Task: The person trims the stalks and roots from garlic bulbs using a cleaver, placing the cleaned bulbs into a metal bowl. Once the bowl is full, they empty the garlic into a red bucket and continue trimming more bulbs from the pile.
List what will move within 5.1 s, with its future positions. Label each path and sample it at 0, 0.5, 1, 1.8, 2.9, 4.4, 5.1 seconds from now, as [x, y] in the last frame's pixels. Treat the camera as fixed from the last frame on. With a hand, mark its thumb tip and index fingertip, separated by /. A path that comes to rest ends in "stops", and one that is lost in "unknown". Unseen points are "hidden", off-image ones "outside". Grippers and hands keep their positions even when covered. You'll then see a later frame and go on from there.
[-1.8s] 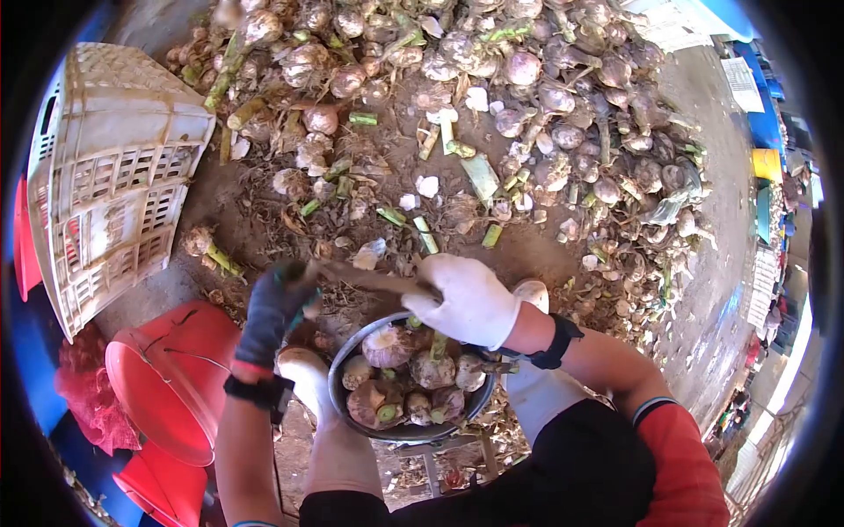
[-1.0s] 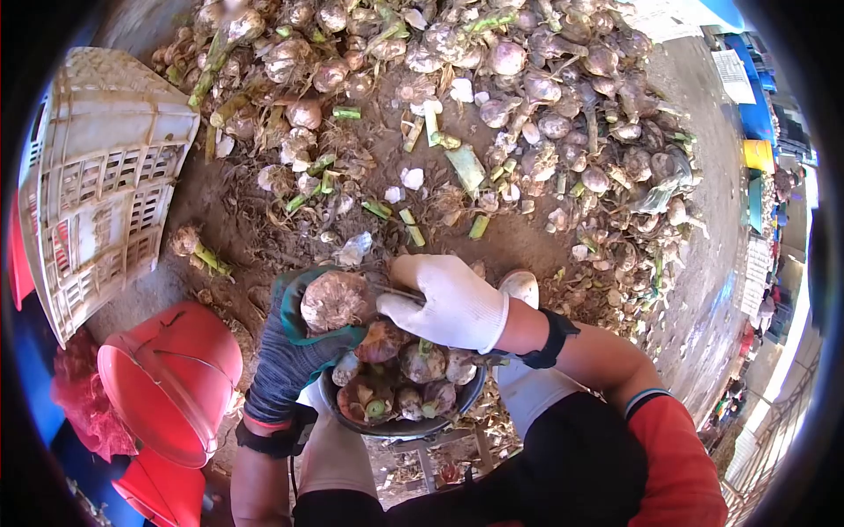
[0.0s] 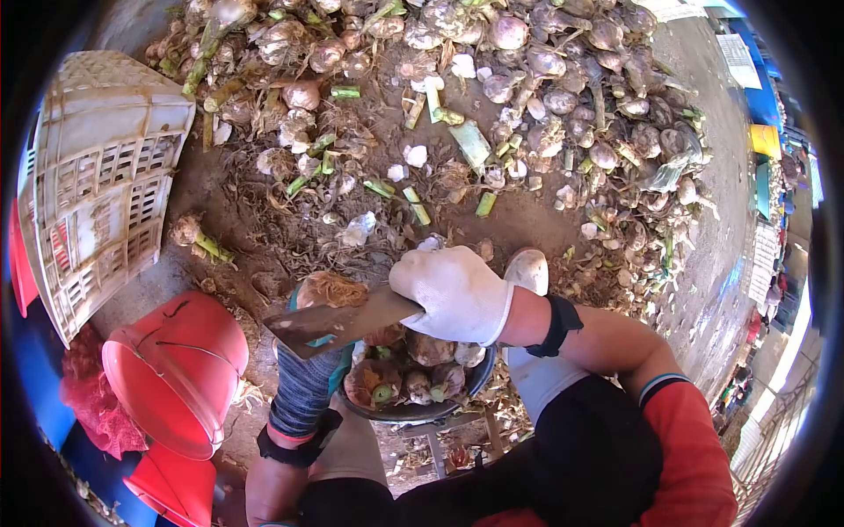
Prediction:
cleaver with wooden handle: [338, 323] [382, 210] [388, 208] [360, 316] [357, 273] [490, 187] [477, 149]
garlic bulb: [331, 294] [419, 380] [419, 380] [419, 380] [419, 380] hidden hidden
garlic bulb: [185, 231] [185, 231] [233, 232] [343, 291] [308, 298] hidden hidden
garlic bulb: hidden hidden hidden hidden hidden [332, 186] [406, 250]
left hand: [348, 334]/[344, 316] [310, 307]/[275, 249] [248, 242]/[223, 214] [364, 345]/[342, 292] [346, 321]/[326, 276] [364, 184]/[350, 167] [470, 276]/[431, 189]
right hand: [399, 311]/[411, 293] [412, 227]/[431, 229] [415, 230]/[427, 232] [408, 302]/[417, 285] [405, 263]/[423, 256] [497, 203]/[505, 211] [470, 206]/[465, 222]

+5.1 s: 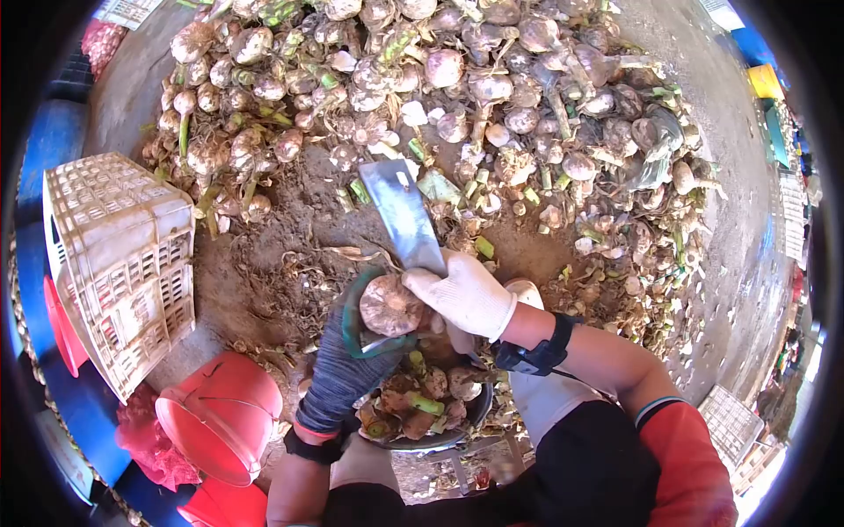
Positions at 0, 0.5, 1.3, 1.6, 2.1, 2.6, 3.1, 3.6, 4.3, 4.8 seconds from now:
cleaver with wooden handle: [405, 221] [364, 349] [411, 234] [419, 231] [375, 270] [359, 361] [357, 376] [353, 375] [347, 373] [378, 316]
garlic bulb: [390, 304] [366, 313] [503, 387] stops
garlic bulb: [248, 152] [248, 152] [248, 152] [211, 143] [295, 290] [340, 334] [352, 344] [375, 410] [290, 297] [324, 391]
left hand: [409, 341]/[371, 267] [371, 348]/[343, 303] [274, 278]/[243, 234] [229, 154]/[196, 130] [313, 319]/[272, 253] [357, 373]/[325, 316] [370, 383]/[328, 330] [398, 399]/[389, 363] [277, 302]/[270, 290] [353, 405]/[332, 361]
right hand: [401, 280]/[409, 289] [421, 347]/[426, 325] [431, 264]/[445, 267] [440, 254]/[453, 257] [408, 293]/[424, 289] [417, 356]/[424, 338] [411, 365]/[415, 346] [426, 299]/[432, 284] [397, 370]/[407, 360] [432, 303]/[447, 298]

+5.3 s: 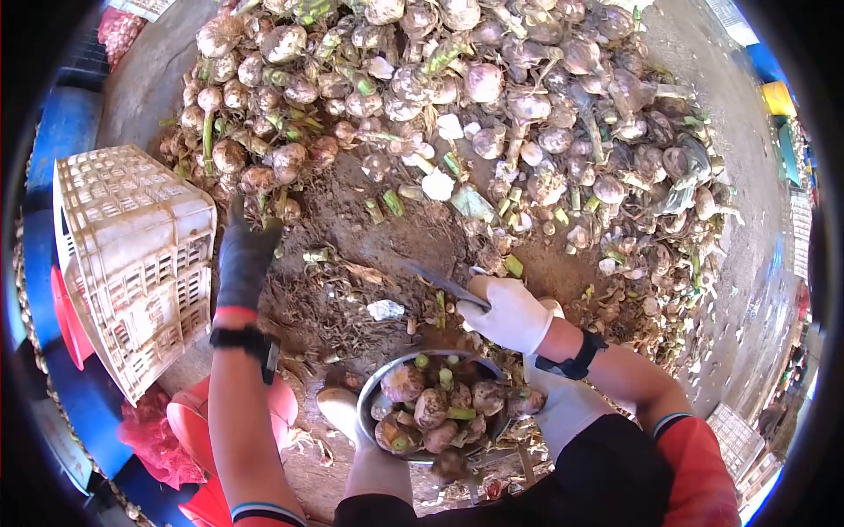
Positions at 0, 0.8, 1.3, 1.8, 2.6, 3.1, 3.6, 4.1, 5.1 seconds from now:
cleaver with wooden handle: [442, 283] [383, 373] [392, 385] [388, 368] [380, 337] [439, 283] [452, 263] [397, 310] [392, 375]
garlic bulb: [257, 179] [366, 346] [375, 361] [420, 476] [345, 360] [427, 445] [427, 445] [427, 445] hidden
garlic bulb: [289, 158] [289, 158] [289, 158] [289, 158] [289, 158] [289, 158] [294, 174] [365, 314] [378, 352]
left hand: [268, 218]/[238, 192] [391, 379]/[348, 319] [401, 399]/[363, 351] [387, 471]/[419, 420] [358, 364]/[346, 336] [345, 315]/[325, 277] [318, 214]/[312, 174] [353, 344]/[348, 293] [390, 382]/[393, 376]
right hand: [460, 306]/[474, 306] [443, 367]/[444, 348] [438, 374]/[441, 357] [455, 312]/[463, 302] [426, 349]/[439, 339] [458, 305]/[473, 303] [474, 288]/[485, 289] [429, 342]/[444, 335] [434, 364]/[442, 346]

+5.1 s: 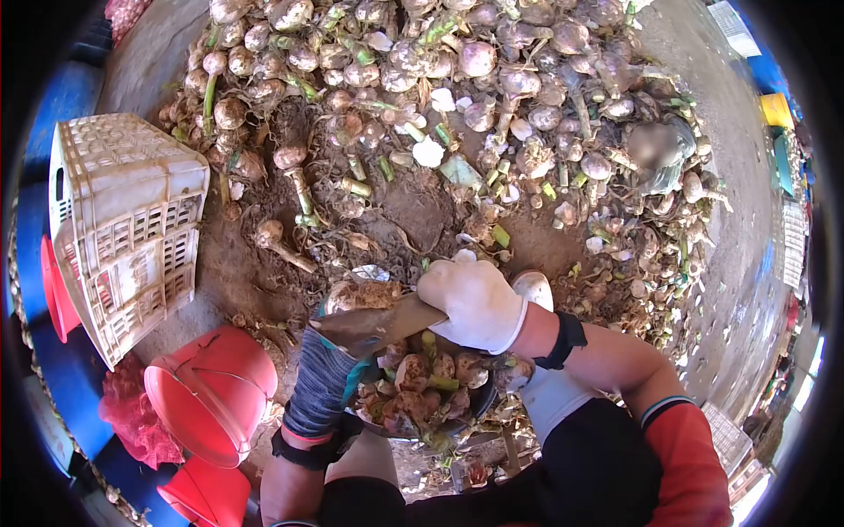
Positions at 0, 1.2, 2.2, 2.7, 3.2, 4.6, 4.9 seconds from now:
cleaver with wooden handle: [374, 327] [386, 262] [402, 240] [357, 325] [443, 232] [463, 197] [460, 189]
garlic bulb: [360, 298] [357, 340] [396, 196] [396, 196] [396, 196] [396, 196] hidden
garlic bulb: [269, 233] [269, 233] [299, 243] [352, 297] [361, 357] [384, 242] [390, 208]
left hand: [371, 329]/[375, 326] [379, 346]/[374, 313] [317, 261]/[290, 222] [370, 333]/[337, 291] [378, 408]/[362, 332] [377, 248]/[375, 223] [397, 249]/[393, 226]
right hand: [418, 317]/[427, 298] [419, 281]/[440, 275] [435, 257]/[449, 260] [412, 318]/[416, 301] [455, 245]/[475, 251] [485, 228]/[505, 220] [488, 250]/[500, 234]

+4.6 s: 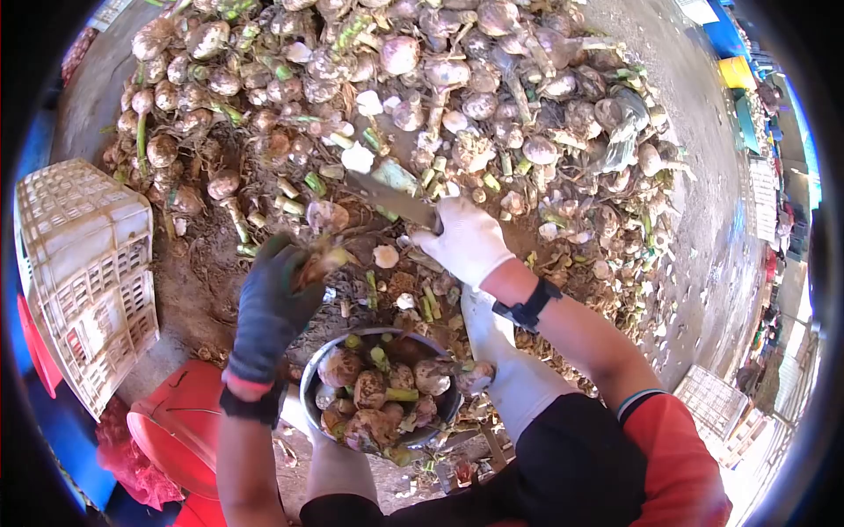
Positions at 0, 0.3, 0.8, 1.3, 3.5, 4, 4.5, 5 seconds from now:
cleaver with wooden handle: [398, 203] [395, 191] [414, 180] stops
round metal bowl: [382, 391] [382, 391] [373, 394] [376, 400] [158, 173] [300, 302] [308, 290] [308, 290]
garlic bulb: [311, 267] [322, 227] [281, 410] [272, 423] hidden hidden hidden hidden
garlic bulb: hidden hidden hidden hidden hidden [384, 408] [388, 397] [366, 396]
left hand: [310, 272]/[304, 247] [337, 266]/[331, 243] [334, 445]/[324, 413] [333, 432]/[305, 404] [81, 390]/[75, 378] [367, 404]/[380, 381] [375, 392]/[376, 385] [347, 424]/[345, 410]
right hand: [420, 234]/[443, 222] [426, 257]/[438, 238] [453, 357]/[461, 348] [446, 358]/[451, 352] unknown

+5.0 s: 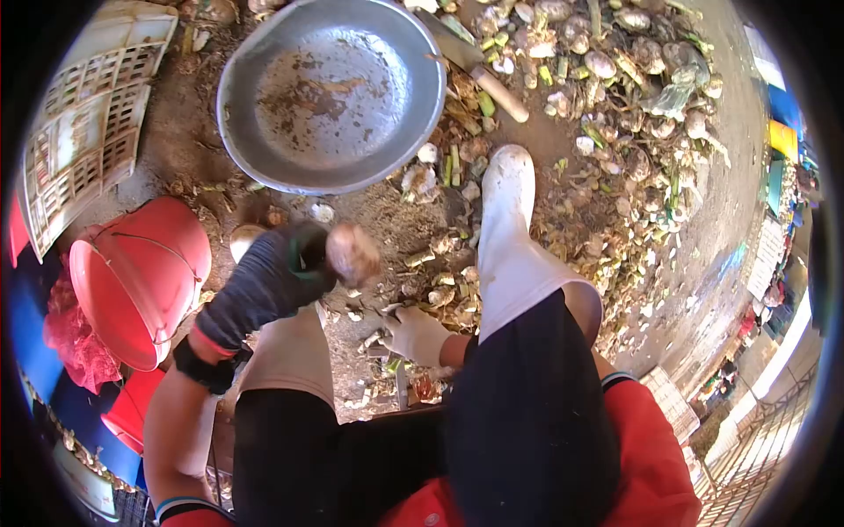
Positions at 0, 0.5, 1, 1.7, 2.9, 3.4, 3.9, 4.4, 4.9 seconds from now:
round metal bowl: [331, 92] [331, 91] [337, 99] [385, 236] stops
garlic bulb: [352, 253] [441, 231] stops
garlic bulb: hidden [597, 228] [410, 197] stops
garlic bulb with green stalk: hidden hidden hidden hidden outside outside [292, 64] [362, 77] [362, 77]
handful of untrimmed garlic bulbs: hidden hidden hidden outside outside outside [285, 12] outside outside
left hand: [325, 271]/[327, 253] [215, 127]/[194, 103] [257, 142]/[251, 127] outside outside unknown
right hand: [419, 372]/[415, 359] [609, 227]/[614, 198] [460, 99]/[464, 76] [485, 69]/[497, 67] [475, 68]/[491, 72] [479, 71]/[493, 71] stops

